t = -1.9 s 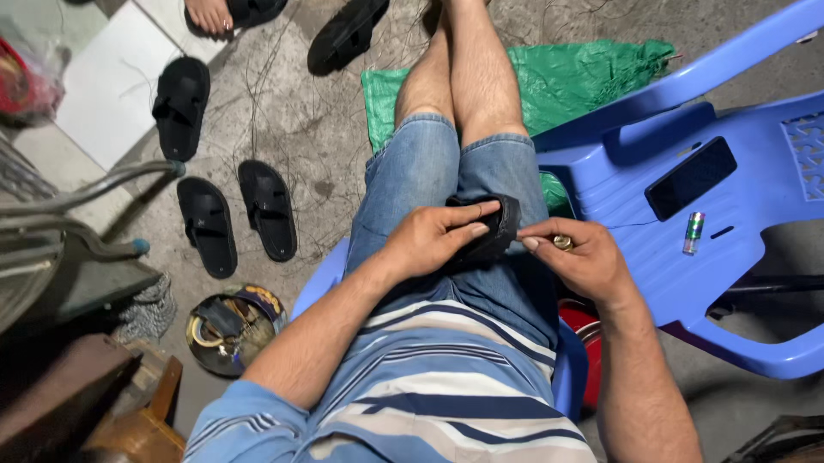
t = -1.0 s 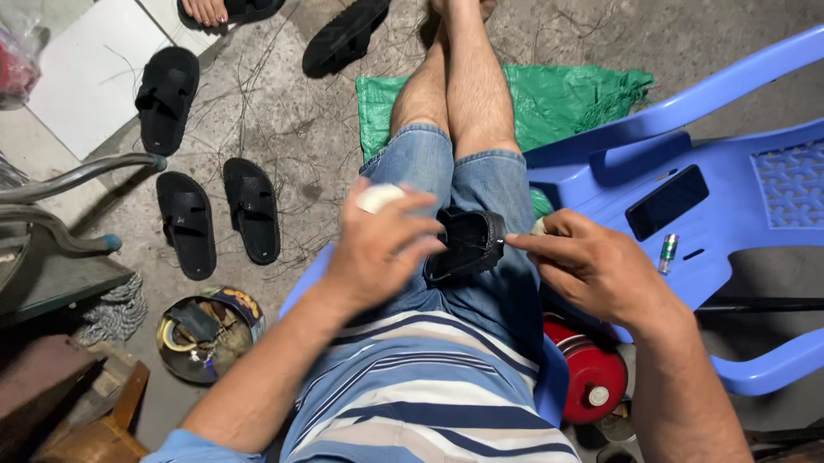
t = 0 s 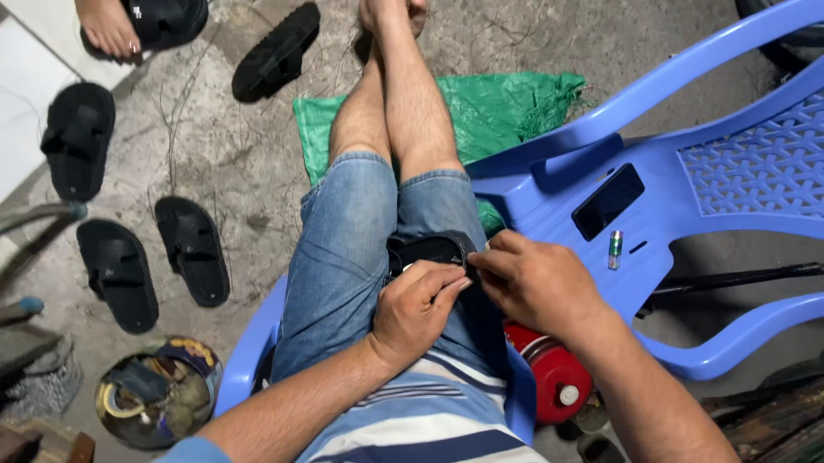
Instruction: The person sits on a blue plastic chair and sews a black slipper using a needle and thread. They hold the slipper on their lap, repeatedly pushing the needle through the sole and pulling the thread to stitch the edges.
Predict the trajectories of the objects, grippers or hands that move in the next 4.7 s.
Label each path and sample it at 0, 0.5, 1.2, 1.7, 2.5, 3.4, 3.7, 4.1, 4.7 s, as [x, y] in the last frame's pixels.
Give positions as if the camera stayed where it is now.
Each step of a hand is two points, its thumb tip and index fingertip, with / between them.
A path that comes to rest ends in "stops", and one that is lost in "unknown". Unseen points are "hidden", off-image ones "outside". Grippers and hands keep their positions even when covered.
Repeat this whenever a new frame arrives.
black slipper: [429, 256] [447, 276] [440, 270] [446, 279] [439, 278] [421, 280] [415, 284] [417, 284] [415, 295]
sewing awl with brass handle: [475, 271] [478, 271] [472, 275] [468, 276] [511, 282] [479, 290] [465, 272] [474, 280] [488, 291]
black sewing thread: [434, 275] [453, 274] [459, 280] [450, 278] [470, 272] [426, 294] [415, 281] [472, 243] [433, 290]
left hand: [465, 280]/[464, 275] [434, 313]/[427, 306] [454, 294]/[459, 257] [446, 286]/[465, 247] [430, 315]/[437, 247] [415, 307]/[411, 245] [406, 270]/[409, 237] [397, 266]/[406, 258] [388, 315]/[398, 311]
right hand: [485, 282]/[474, 265] [484, 295]/[471, 279] [480, 293]/[468, 273] [480, 299]/[467, 279] [475, 276]/[477, 265] [452, 301]/[439, 278] [443, 285]/[436, 245] outside [462, 295]/[453, 270]

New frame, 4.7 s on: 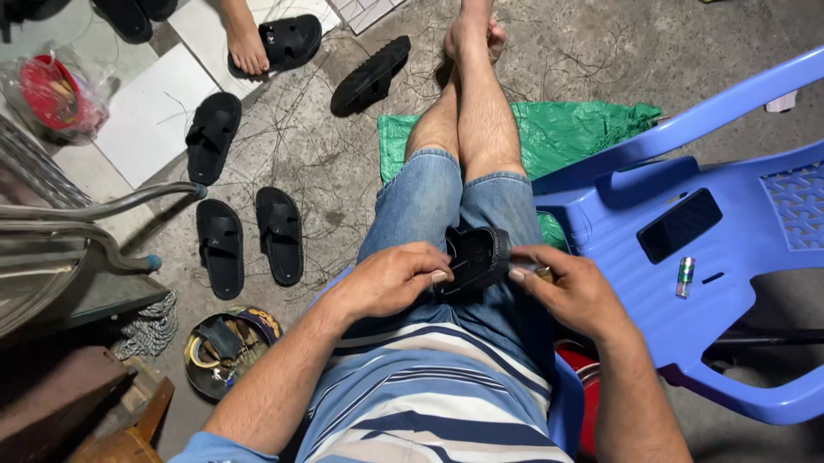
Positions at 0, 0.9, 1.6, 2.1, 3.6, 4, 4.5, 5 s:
black slipper: [474, 260] [490, 243] [475, 258] [483, 251] [487, 229] [496, 240] [498, 237] [489, 241]
sewing awl with brass handle: [541, 270] [553, 247] [528, 285] [588, 238] hidden [535, 262] [532, 262] [566, 285]
black sewing thread: [489, 261] [517, 252] [516, 243] [515, 234] hidden [491, 259] [510, 264] [530, 268]
left hand: [448, 274]/[456, 276] [486, 249]/[493, 238] [487, 295]/[484, 252] [424, 224]/[431, 217] [515, 261]/[517, 255] [475, 275]/[472, 272] [496, 266]/[506, 242] [491, 258]/[512, 241]
right hand: [516, 271]/[510, 248] [524, 258]/[524, 259] [507, 281]/[507, 284] [584, 252]/[579, 232] [539, 271]/[525, 258] [535, 278]/[521, 260] [528, 279]/[519, 261] [537, 298]/[537, 256]

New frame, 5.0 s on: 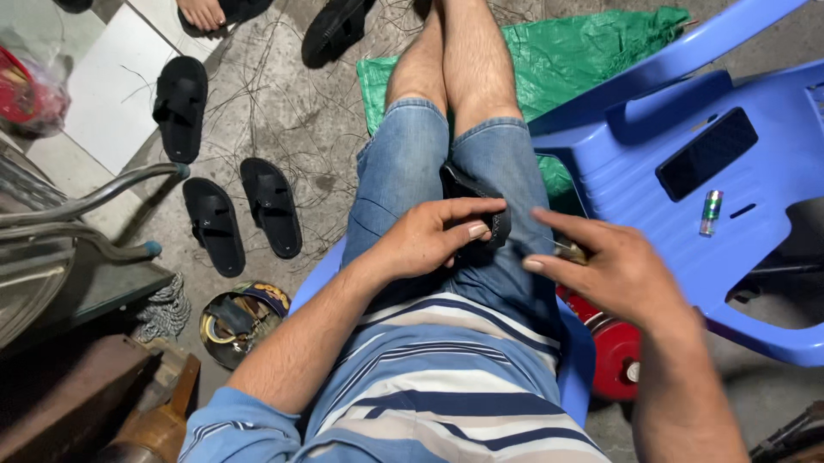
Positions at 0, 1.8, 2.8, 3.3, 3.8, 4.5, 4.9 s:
black slipper: [476, 208] [461, 213] [451, 227] [465, 211] [455, 213] [457, 205] [460, 203]
sewing awl with brass handle: [568, 251] hidden [534, 240] [543, 242] hidden hidden hidden
black sewing thread: [525, 234] [466, 233] [495, 247] [506, 246] [449, 228] hidden hidden
left hand: [481, 228]/[504, 204] [439, 231]/[444, 224] [431, 308]/[451, 297] [464, 236]/[475, 210] [171, 189]/[155, 177] [478, 241]/[480, 233] [492, 232]/[494, 226]
right hand: [535, 268]/[534, 220] [806, 182]/[795, 162] [510, 243]/[508, 239] [515, 249]/[513, 245] [585, 239]/[560, 208] [523, 249]/[496, 230] [526, 243]/[509, 223]

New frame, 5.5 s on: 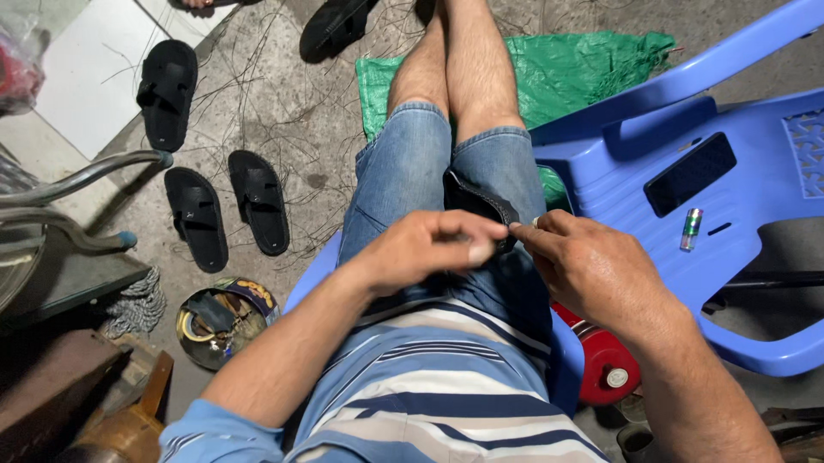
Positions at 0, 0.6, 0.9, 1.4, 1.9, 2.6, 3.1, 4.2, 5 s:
black slipper: [480, 206] [487, 220] [478, 214] [473, 211] [469, 217] [477, 221] [475, 211] [468, 205] [466, 212]
sewing awl with brass handle: hidden hidden [555, 245] [496, 243] [519, 241] [550, 239] [554, 238] [527, 215] hidden
black sewing thread: hidden [540, 236] [513, 240] [473, 243] [528, 226] [510, 244] [512, 245] hidden hidden
left hand: [481, 259]/[486, 255] [496, 236]/[519, 213] [475, 240]/[501, 210] [468, 251]/[469, 197] [450, 254]/[459, 243] [475, 282]/[487, 249] [479, 245]/[485, 213] [485, 243]/[483, 232] [492, 248]/[498, 240]
right hand: [535, 257]/[517, 240] [613, 283]/[561, 238] [526, 249]/[520, 237] [486, 248]/[480, 232] unknown

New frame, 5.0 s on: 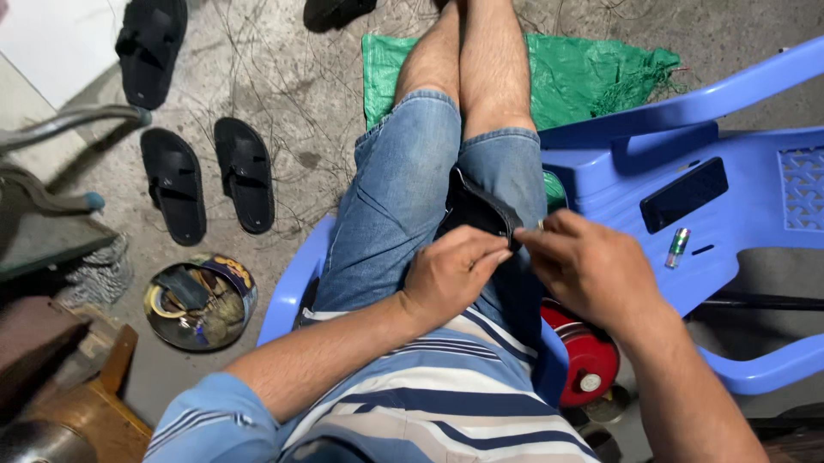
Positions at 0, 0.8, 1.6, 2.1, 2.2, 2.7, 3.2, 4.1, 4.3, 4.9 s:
black slipper: [482, 210] [495, 214] [497, 205] [499, 208] [495, 203] [489, 204] [490, 206] [481, 208] [481, 208] [489, 198]
sewing awl with brass handle: hidden [553, 314] [548, 254] [544, 257] [544, 257] [590, 290] [570, 277] [675, 254] [547, 269] [554, 257]
black sewing thread: hidden hidden hidden hidden hidden [542, 268] [521, 272] [549, 253] [504, 269] [519, 259]
left hand: [504, 250]/[511, 241] [521, 316]/[524, 309] [523, 265]/[529, 254] [508, 249]/[520, 229] [506, 257]/[526, 226] [503, 249]/[532, 233] [477, 280]/[493, 226] [446, 268]/[459, 254] [452, 278]/[460, 269] [491, 241]/[498, 220]
right hand: [540, 259]/[524, 240] [550, 330]/[553, 308] [553, 275]/[537, 254] [544, 278]/[535, 255] [542, 277]/[532, 255] [592, 307]/[576, 255] [542, 275]/[529, 272] [638, 252]/[646, 211] [524, 274]/[521, 251] [526, 264]/[524, 257]

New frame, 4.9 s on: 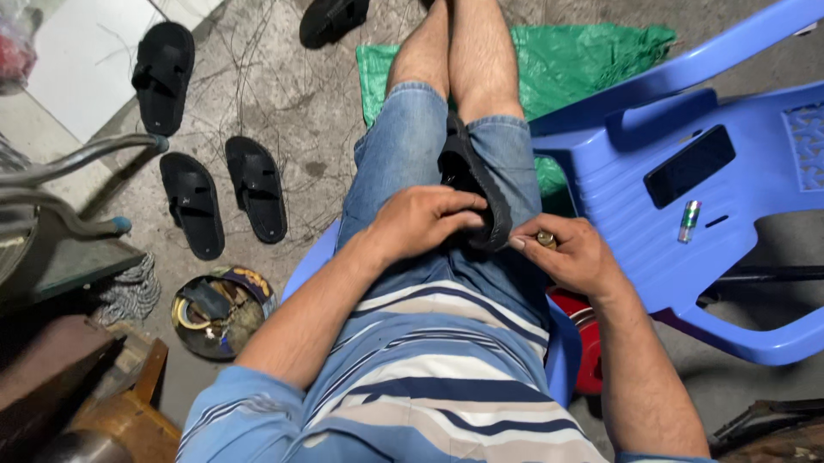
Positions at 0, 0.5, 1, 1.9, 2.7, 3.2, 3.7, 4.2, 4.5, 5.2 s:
black slipper: [474, 184] [461, 193] [460, 190] [464, 183] [471, 196] [470, 194] [466, 192] [468, 193] [465, 195] [461, 197]
sewing awl with brass handle: [545, 238] [577, 200] [521, 228] [523, 228] [514, 259] [527, 260] [541, 260] [555, 260] [538, 265] hidden
black sewing thread: [511, 243] [505, 217] hidden hidden [402, 232] [385, 228] [384, 228] [510, 253] [505, 269] [499, 245]
left hand: [480, 226]/[485, 206] [376, 190]/[386, 193] [479, 259]/[477, 198] [506, 245]/[502, 199] [483, 273]/[486, 265] [492, 268]/[499, 264] [485, 260]/[512, 239] [472, 264]/[491, 227] [473, 274]/[482, 225] [451, 250]/[457, 238]
right hand: [518, 247]/[515, 241] [571, 222]/[552, 197] [532, 256]/[503, 238] [528, 245]/[515, 229] [517, 283]/[503, 257] [519, 279]/[508, 256] [529, 291]/[507, 254] [518, 263]/[517, 255] [513, 263]/[515, 270] [752, 226]/[759, 206]

